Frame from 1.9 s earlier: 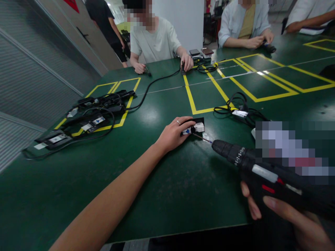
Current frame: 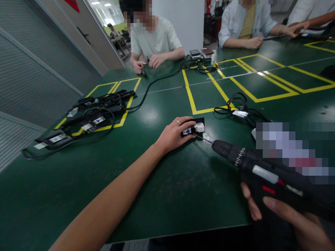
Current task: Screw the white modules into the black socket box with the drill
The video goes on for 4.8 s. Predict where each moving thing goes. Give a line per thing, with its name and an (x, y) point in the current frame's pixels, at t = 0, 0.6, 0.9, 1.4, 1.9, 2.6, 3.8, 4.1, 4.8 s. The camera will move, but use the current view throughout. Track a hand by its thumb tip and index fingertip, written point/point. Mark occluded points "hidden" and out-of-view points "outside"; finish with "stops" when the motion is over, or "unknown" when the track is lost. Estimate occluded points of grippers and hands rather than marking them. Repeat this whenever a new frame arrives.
black cordless drill: (273, 183) (273, 182) (273, 182) (273, 182) (273, 182) (273, 182) (275, 183) (281, 183) hidden
right hand: (241, 195)/(225, 194) (242, 197)/(227, 197) (241, 195)/(226, 196) (240, 195)/(226, 196) (241, 195)/(227, 195) (243, 197)/(227, 197) (244, 197)/(229, 198) (243, 194)/(224, 183) unknown

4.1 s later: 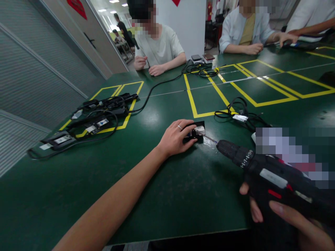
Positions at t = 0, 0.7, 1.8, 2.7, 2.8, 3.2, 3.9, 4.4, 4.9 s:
black cordless drill: (278, 187) hidden (222, 180) stops
small black plastic piece: hidden hidden hidden (188, 133) (189, 133) (187, 132) (183, 130) (163, 134) (109, 159)
left hand: (170, 141)/(172, 128) (169, 140)/(169, 128) (168, 140)/(168, 129) (165, 139)/(164, 129) (166, 140)/(164, 131) (166, 141)/(169, 133) (156, 133)/(156, 135) (135, 134)/(135, 136) (80, 161)/(82, 160)

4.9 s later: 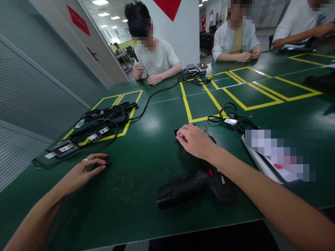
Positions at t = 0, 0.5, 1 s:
left hand: (81, 167)/(83, 166) (90, 157)/(93, 150) (160, 147)/(160, 136)
right hand: (153, 141)/(151, 136) (157, 136)/(155, 130) (160, 138)/(157, 132)

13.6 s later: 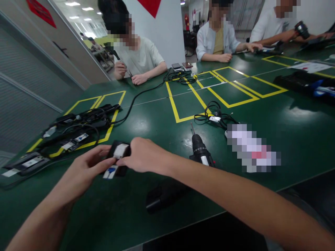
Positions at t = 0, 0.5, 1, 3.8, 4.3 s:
black cordless drill: (196, 169) (196, 169) (196, 169) (246, 168) (232, 171)
black socket box with white modules: (117, 159) (172, 139) (171, 138) stops
left hand: (101, 156)/(102, 147) (150, 142)/(152, 134) (151, 142)/(152, 133) (156, 186)/(159, 174) (148, 154)/(144, 137)
right hand: (106, 152)/(110, 148) (190, 184)/(178, 177) (196, 205)/(183, 199) (221, 187)/(200, 173) (212, 187)/(195, 183)

